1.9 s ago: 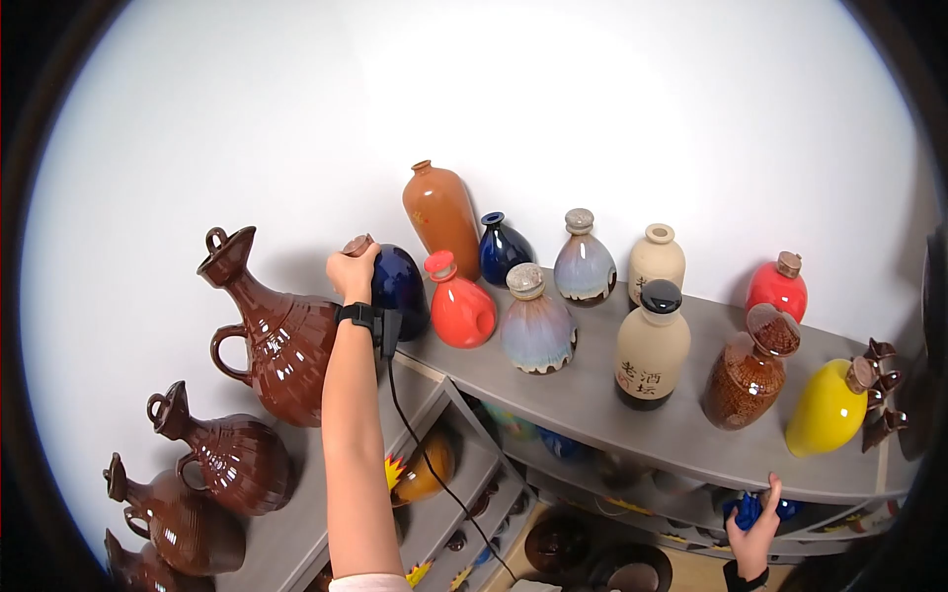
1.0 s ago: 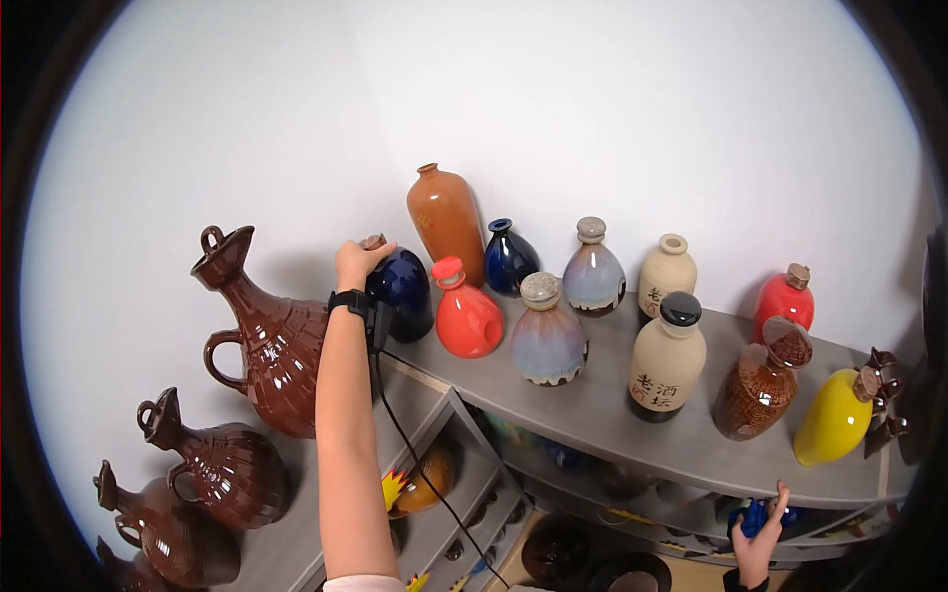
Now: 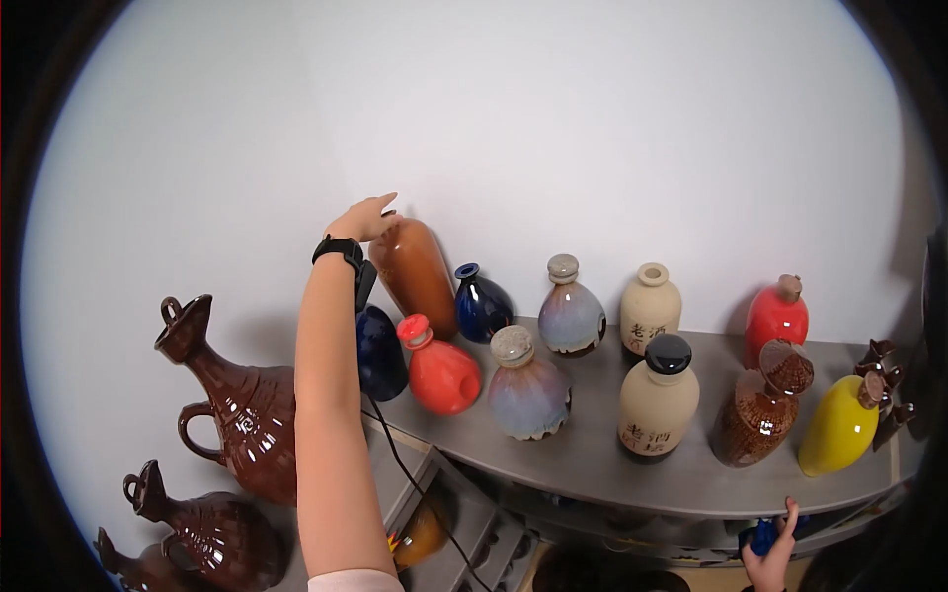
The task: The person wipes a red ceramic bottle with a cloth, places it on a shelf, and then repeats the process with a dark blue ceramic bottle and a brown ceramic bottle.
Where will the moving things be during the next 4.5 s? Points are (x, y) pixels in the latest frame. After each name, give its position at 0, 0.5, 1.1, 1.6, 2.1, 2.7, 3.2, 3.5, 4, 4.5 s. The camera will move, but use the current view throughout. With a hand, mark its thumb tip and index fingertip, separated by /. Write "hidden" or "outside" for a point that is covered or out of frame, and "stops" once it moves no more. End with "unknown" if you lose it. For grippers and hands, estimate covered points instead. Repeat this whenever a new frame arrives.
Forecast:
tall orange-brown ceramic bottle: (413, 274) (419, 276) (408, 282) (409, 279) (389, 238) (333, 197) (392, 528) hidden hidden outside
blue cloth: (763, 537) (763, 538) (763, 537) (762, 538) (763, 537) (769, 537) (776, 549) outside hidden hidden
left hand: (396, 218)/(391, 195) (402, 219)/(392, 215) (388, 216)/(371, 219) (385, 215)/(370, 223) (351, 175)/(336, 188) (268, 97)/(250, 122) unknown

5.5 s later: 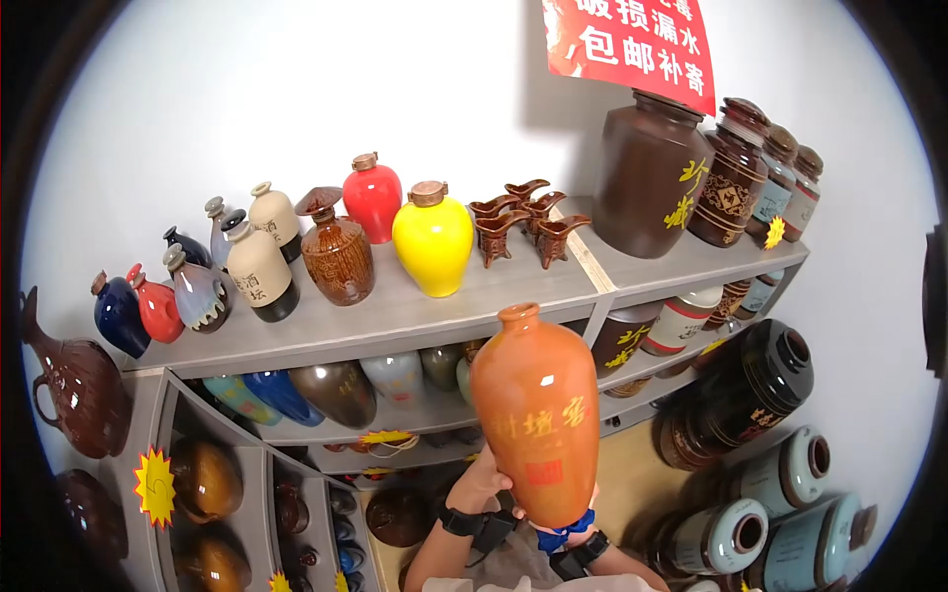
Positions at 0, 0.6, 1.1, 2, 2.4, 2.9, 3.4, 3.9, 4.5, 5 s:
tall orange-brown ceramic bottle: (538, 414) (539, 373) (540, 372) (545, 372) (547, 377) (545, 379) (546, 370) (542, 371) (546, 379) (556, 376)
blue cloth: (564, 533) (579, 491) (583, 492) (668, 318) (538, 289) (536, 327) (563, 479) (544, 420) (499, 338) (539, 419)
left hand: (506, 475)/(524, 427) (502, 432)/(528, 394) (498, 431)/(537, 409) (504, 412)/(540, 391) (510, 413)/(543, 393) (505, 414)/(543, 385) (499, 410)/(552, 389) (486, 410)/(539, 380) (497, 411)/(542, 386) (517, 415)/(549, 387)
right hand: (566, 486)/(525, 483) (578, 441)/(534, 449) (581, 445)/(535, 457) (659, 328)/(666, 267) (528, 331)/(509, 256) (536, 366)/(510, 310) (579, 508)/(547, 484) (562, 451)/(524, 416) (502, 349)/(485, 306) (557, 462)/(522, 423)

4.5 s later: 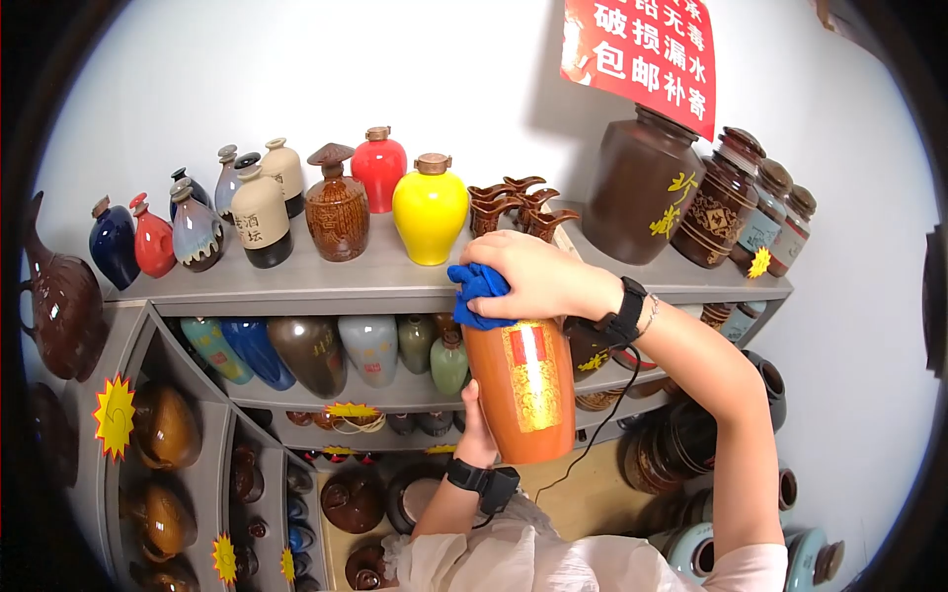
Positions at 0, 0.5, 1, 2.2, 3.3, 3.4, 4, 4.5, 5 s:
tall orange-brown ceramic bottle: (518, 355) (529, 351) (526, 344) (524, 344) (540, 332) (540, 331) (530, 330) (527, 329) (523, 331)
blue cloth: (480, 295) (508, 379) (545, 421) (580, 417) (593, 427) (591, 427) (570, 429) (566, 424) (562, 400)
left hand: (467, 378)/(514, 364) (486, 382)/(521, 365) (473, 376)/(530, 360) (485, 378)/(526, 361) (502, 364)/(510, 349) (504, 363)/(508, 345) (511, 373)/(503, 345) (508, 374)/(510, 346) (504, 371)/(510, 340)
right hand: (481, 303)/(471, 265) (522, 426)/(491, 381) (560, 459)/(524, 413) (563, 441)/(590, 365) (589, 426)/(592, 390) (585, 426)/(593, 389) (543, 442)/(594, 391) (541, 441)/(585, 372) (547, 404)/(581, 338)

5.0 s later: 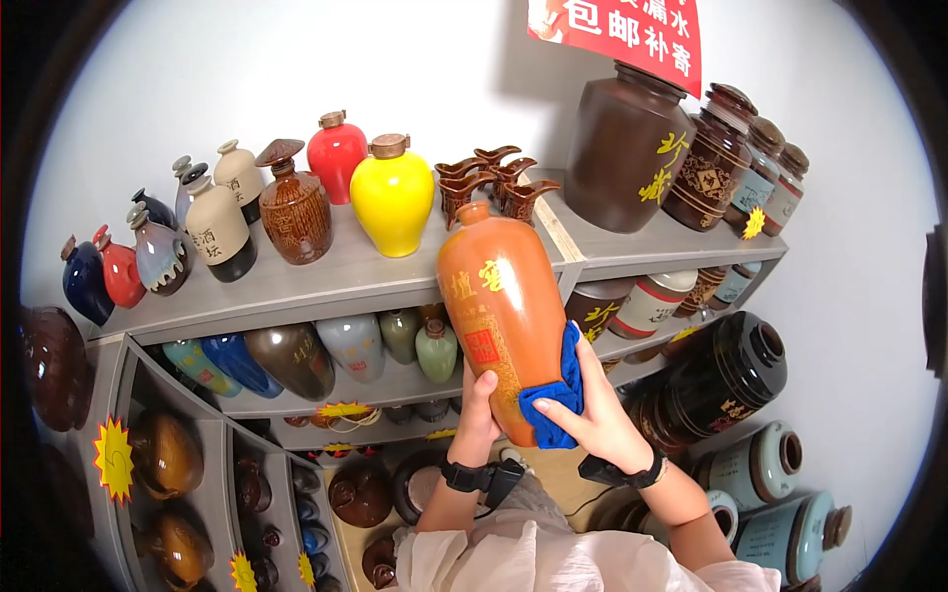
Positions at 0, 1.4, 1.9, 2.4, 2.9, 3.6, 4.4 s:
blue cloth: (555, 400) (492, 240) (511, 306) (535, 388) (526, 264) (596, 380) (585, 391)
left hand: (489, 371)/(494, 331) (474, 368)/(504, 341) (470, 366)/(508, 334) (460, 366)/(511, 335) (465, 364)/(509, 334) (483, 370)/(512, 342) (472, 360)/(490, 336)
right hand: (539, 406)/(571, 328) (495, 286)/(468, 206) (512, 370)/(491, 302) (544, 458)/(518, 410) (527, 286)/(518, 229) (568, 434)/(590, 338) (540, 433)/(591, 350)

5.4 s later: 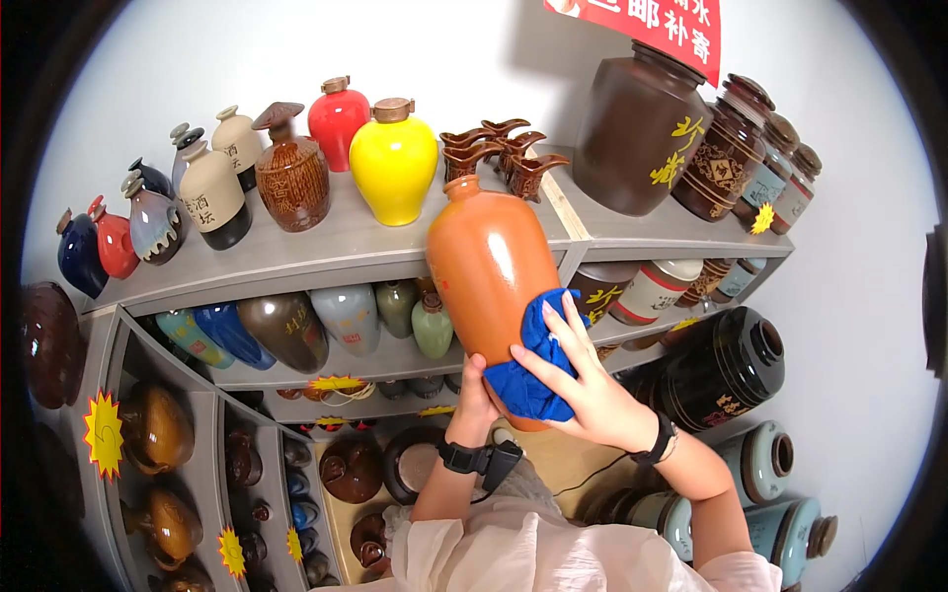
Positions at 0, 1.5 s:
blue cloth: (533, 366) (559, 397)
right hand: (534, 416)/(515, 355) (548, 431)/(583, 334)

